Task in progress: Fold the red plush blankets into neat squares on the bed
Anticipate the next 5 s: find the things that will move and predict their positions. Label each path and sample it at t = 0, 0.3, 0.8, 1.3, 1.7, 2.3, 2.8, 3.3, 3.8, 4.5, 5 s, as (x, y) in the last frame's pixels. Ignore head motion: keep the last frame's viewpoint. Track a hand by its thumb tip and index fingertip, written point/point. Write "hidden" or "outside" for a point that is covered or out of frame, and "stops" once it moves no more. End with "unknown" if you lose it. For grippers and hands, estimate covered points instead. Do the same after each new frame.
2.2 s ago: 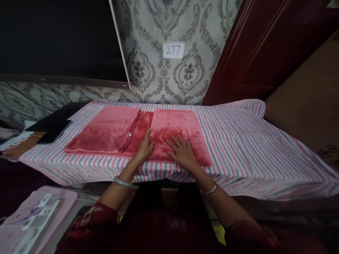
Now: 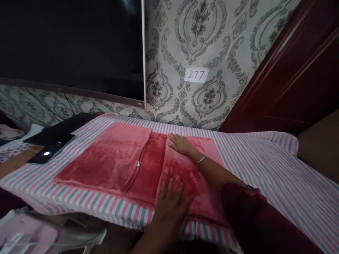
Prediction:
red plush blanket: (150, 166) (150, 165) (151, 165) (153, 162) (152, 163) (153, 164) (178, 167) (178, 167) (186, 168) (191, 167) (196, 167)
left hand: (185, 213)/(192, 195) (185, 213)/(192, 194) (185, 209)/(193, 193) (152, 188)/(157, 175) (73, 167)/(65, 163) (77, 164)/(67, 167) (177, 177)/(185, 173) (174, 198)/(185, 184) (193, 196)/(204, 187) (194, 194)/(203, 184) (196, 202)/(199, 190)
right hand: (168, 144)/(167, 136) (168, 143)/(167, 135) (181, 155)/(181, 142) (180, 171)/(178, 158) (180, 170)/(178, 158) unknown

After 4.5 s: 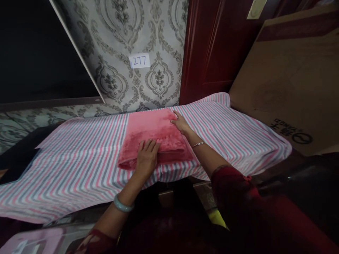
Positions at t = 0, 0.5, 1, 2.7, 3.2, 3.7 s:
red plush blanket: (153, 138) (156, 137) (156, 138) (141, 164) (125, 181) (134, 115)
left hand: (154, 152)/(161, 145) (154, 155)/(156, 148) (120, 158)/(121, 159) unknown
right hand: (170, 122)/(172, 112) (174, 126)/(176, 120) unknown

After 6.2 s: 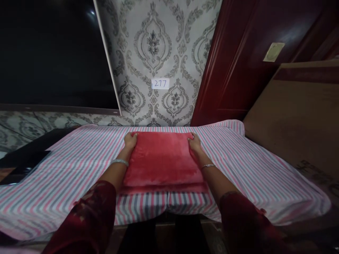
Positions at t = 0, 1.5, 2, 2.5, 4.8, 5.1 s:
left hand: (137, 136)/(137, 137) (129, 172)/(127, 173) (128, 180)/(128, 182) (128, 183)/(126, 186) (140, 136)/(138, 138) (135, 138)/(134, 139)
right hand: (186, 140)/(187, 133) (202, 171)/(200, 164) (204, 176)/(204, 180) (203, 176)/(204, 181) (186, 140)/(185, 141) (191, 140)/(189, 142)

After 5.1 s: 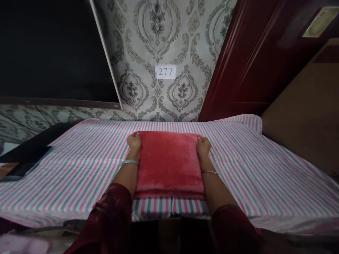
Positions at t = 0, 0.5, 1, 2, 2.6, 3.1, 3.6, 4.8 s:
left hand: (137, 133)/(137, 135) (138, 133)/(138, 136) (142, 138)/(138, 144) (127, 187)/(129, 180) (122, 184)/(126, 185) (124, 187)/(126, 184) (157, 142)/(151, 131) (157, 145)/(153, 136)

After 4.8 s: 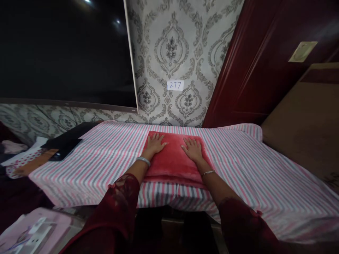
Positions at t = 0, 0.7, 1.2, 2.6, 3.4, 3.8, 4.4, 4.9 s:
left hand: (166, 143)/(163, 136) (168, 160)/(163, 149) (167, 160)/(163, 149) (170, 142)/(169, 136) (166, 142)/(163, 136) (164, 143)/(161, 136) (175, 165)/(174, 155) (161, 165)/(161, 156)
right hand: (183, 146)/(185, 140) (169, 153)/(170, 145) (169, 152)/(170, 145) (173, 142)/(173, 136) (187, 144)/(189, 139) (192, 146)/(193, 140) (177, 164)/(176, 155) (195, 167)/(195, 158)

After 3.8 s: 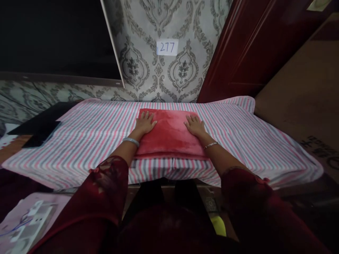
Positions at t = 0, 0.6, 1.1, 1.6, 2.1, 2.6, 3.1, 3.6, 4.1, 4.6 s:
left hand: (156, 121)/(152, 114) (168, 142)/(167, 132) (154, 143)/(153, 134) (127, 151)/(131, 148) (132, 151)/(131, 145) (137, 149)/(137, 143) (132, 141)/(133, 141) (131, 144)/(132, 143) (133, 146)/(132, 144) (138, 148)/(136, 145)
right hand: (185, 122)/(186, 116) (170, 140)/(169, 132) (188, 142)/(188, 134) (207, 146)/(207, 138) (201, 155)/(207, 138) (203, 152)/(207, 137) (204, 154)/(204, 139) (203, 152)/(207, 136) (204, 153)/(206, 136) (208, 153)/(201, 144)

